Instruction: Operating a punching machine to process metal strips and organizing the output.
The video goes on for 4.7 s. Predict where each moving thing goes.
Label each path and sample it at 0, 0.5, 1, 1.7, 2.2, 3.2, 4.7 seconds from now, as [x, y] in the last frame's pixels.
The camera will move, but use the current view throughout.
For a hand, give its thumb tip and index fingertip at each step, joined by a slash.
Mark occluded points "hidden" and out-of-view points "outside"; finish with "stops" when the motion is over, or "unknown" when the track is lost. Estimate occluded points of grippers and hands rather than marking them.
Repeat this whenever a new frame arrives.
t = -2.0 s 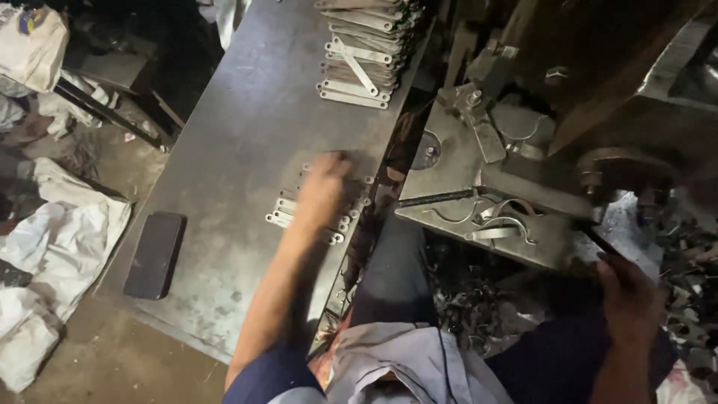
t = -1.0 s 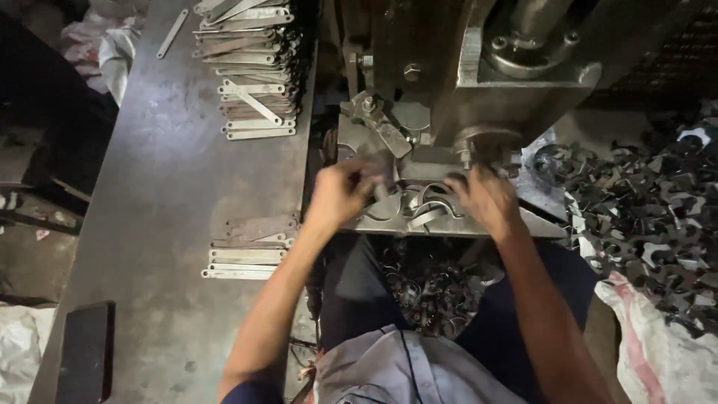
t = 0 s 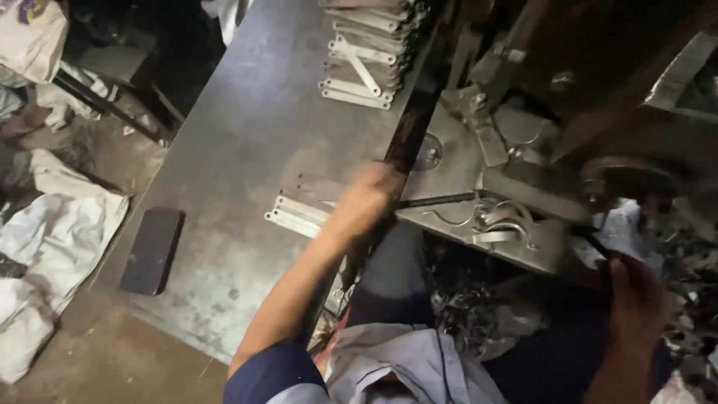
rusty flat metal strip: [323, 183] [330, 181] [471, 196] [547, 182] hidden hidden hidden
rusty flat metal strip: hidden hidden [317, 192] [316, 192] [316, 193] [537, 180] hidden
silver flat metal strip: [296, 226] [296, 226] [296, 226] [296, 226] [296, 226] [296, 226] [313, 214]
left hand: [389, 199]/[398, 183] [299, 187]/[300, 172] [467, 166]/[473, 154] [497, 169]/[509, 150] [285, 188]/[292, 169] [511, 151]/[516, 146] [284, 211]/[279, 199]
right hand: [616, 262]/[615, 256] [584, 265]/[590, 264] [533, 204]/[556, 184] [606, 210]/[624, 203] [582, 262]/[590, 261] [567, 209]/[551, 206] [589, 258]/[595, 254]

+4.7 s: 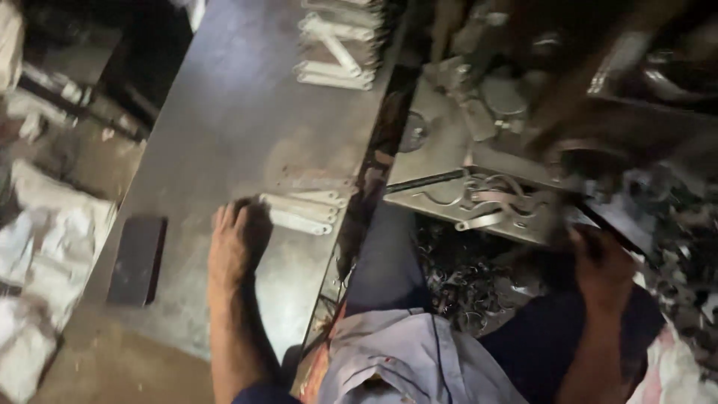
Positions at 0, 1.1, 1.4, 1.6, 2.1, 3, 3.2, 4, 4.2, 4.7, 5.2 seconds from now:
silver flat metal strip: [292, 219] [544, 143] [536, 149] hidden hidden hidden hidden hidden hidden hidden hidden
silver flat metal strip: [301, 205] [301, 205] [301, 205] [301, 205] [294, 206] [497, 176] [532, 142] [549, 147] hidden hidden hidden
left hand: [264, 217]/[257, 205] [495, 133]/[504, 121] [494, 143]/[491, 132] [448, 172]/[462, 150] [269, 200]/[272, 193] [464, 141]/[471, 131] [498, 123]/[508, 117] [504, 139]/[513, 119] [489, 144]/[503, 120] [282, 186]/[281, 173] [287, 178]/[287, 170]
right hand: [576, 233]/[582, 228] [595, 173]/[598, 160] [587, 176]/[596, 159] [616, 192]/[631, 198] [582, 235]/[588, 233] [541, 186]/[528, 179] [571, 177]/[567, 172] [609, 162]/[627, 162] [608, 157]/[630, 150] [588, 240]/[587, 236] [564, 239]/[568, 231]

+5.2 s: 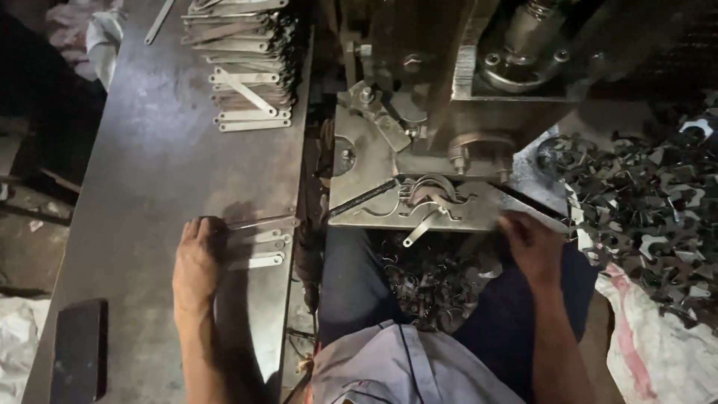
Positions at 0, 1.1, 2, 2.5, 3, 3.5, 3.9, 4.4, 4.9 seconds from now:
rusty flat metal strip: [258, 222] [461, 146] hidden hidden hidden hidden hidden hidden hidden
rusty flat metal strip: [256, 232] [256, 232] [254, 205] [423, 186] [464, 144] [467, 151] hidden hidden hidden
rusty flat metal strip: hidden hidden [263, 225] [263, 225] [263, 225] [263, 225] [257, 228] [273, 204] [451, 139]
left hand: [226, 232]/[224, 223] [411, 157]/[410, 144] [219, 216]/[217, 204] [399, 160]/[397, 154] [420, 146]/[422, 134] [412, 157]/[417, 131] [237, 224]/[240, 216] [253, 213]/[256, 197] [422, 128]/[424, 120]
right hand: [502, 222]/[504, 213] [520, 151]/[543, 139] [507, 213]/[512, 205] [482, 180]/[469, 172] [501, 151]/[512, 141] [547, 144]/[541, 134] [534, 212]/[530, 210] [489, 211]/[491, 202] [488, 164]/[475, 161]

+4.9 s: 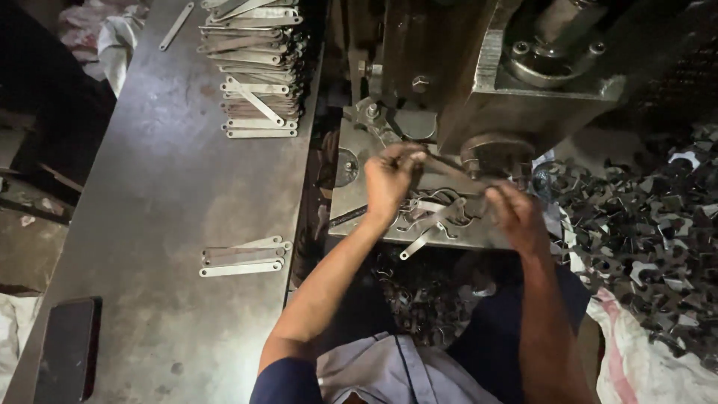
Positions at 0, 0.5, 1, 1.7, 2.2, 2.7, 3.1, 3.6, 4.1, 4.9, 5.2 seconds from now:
dark gray flat metal strip: [241, 258] [241, 258] [243, 278] [256, 239] [445, 170] [468, 164] hidden hidden hidden hidden hidden
gray flat metal strip: [246, 250] [246, 250] [246, 250] [246, 250] [246, 250] [246, 250] [255, 257] [255, 254] [435, 194] hidden hidden
left hand: [422, 158]/[424, 151] [408, 186]/[413, 167] [215, 295]/[210, 272] [241, 249]/[245, 226] [418, 163]/[421, 157] [415, 175]/[422, 157] [255, 261]/[259, 243] [228, 263]/[218, 258] [411, 175]/[409, 166] [398, 188]/[407, 164] [251, 257]/[249, 230]
right hand: [487, 194]/[474, 190] [504, 176]/[520, 171] [518, 243]/[522, 239] [478, 234]/[480, 220] [493, 199]/[491, 197] [509, 179]/[534, 169] [534, 243]/[537, 241] [514, 243]/[519, 241] [460, 194]/[469, 190] [535, 175]/[543, 192] [534, 227]/[543, 225]

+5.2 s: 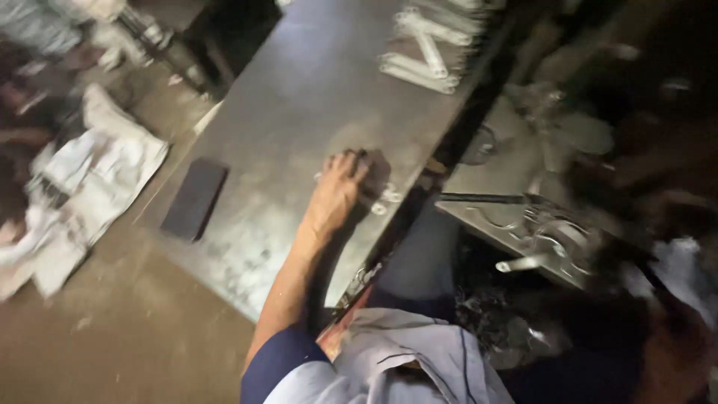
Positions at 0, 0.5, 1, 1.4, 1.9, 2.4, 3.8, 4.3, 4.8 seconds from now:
rusty flat metal strip: [365, 193] [381, 178] [583, 214] [644, 202] hidden hidden hidden hidden hidden
silver flat metal strip: [359, 199] [359, 199] [359, 199] [359, 199] [359, 199] [359, 199] [359, 199] [369, 186] [475, 210]
left hand: [365, 187]/[375, 163] [343, 175]/[347, 161] [570, 177]/[569, 173] [597, 175]/[601, 164] [473, 201]/[488, 187] [341, 197]/[340, 186] [481, 210]/[500, 195] [325, 178]/[325, 164] [470, 178]/[479, 165]
right hand: [659, 305]/[668, 309] [645, 311]/[648, 312] [618, 245]/[606, 227] [682, 238]/outside [692, 277]/[692, 277] [637, 292]/[648, 296] [694, 298]/[691, 303] [644, 297]/[650, 299] [602, 254]/[616, 246]

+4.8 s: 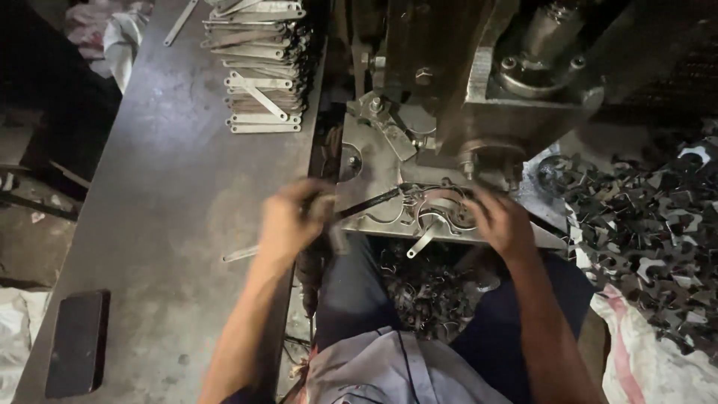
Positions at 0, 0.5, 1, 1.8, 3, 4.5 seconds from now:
silver flat metal strip: [242, 254] [242, 254] [242, 254] [284, 221] hidden hidden
silver flat metal strip: [334, 230] [462, 153] [437, 147] hidden hidden hidden
left hand: [323, 201]/[324, 186] [417, 150]/[424, 140] [388, 194]/[392, 174] [259, 232]/[263, 209] [346, 207]/[352, 179] [261, 65]/[233, 22]
right hand: [467, 205]/[473, 193] [507, 172]/[510, 164] [546, 171]/[544, 162] [473, 220]/[475, 209] [522, 202]/[526, 193] [510, 188]/[517, 190]

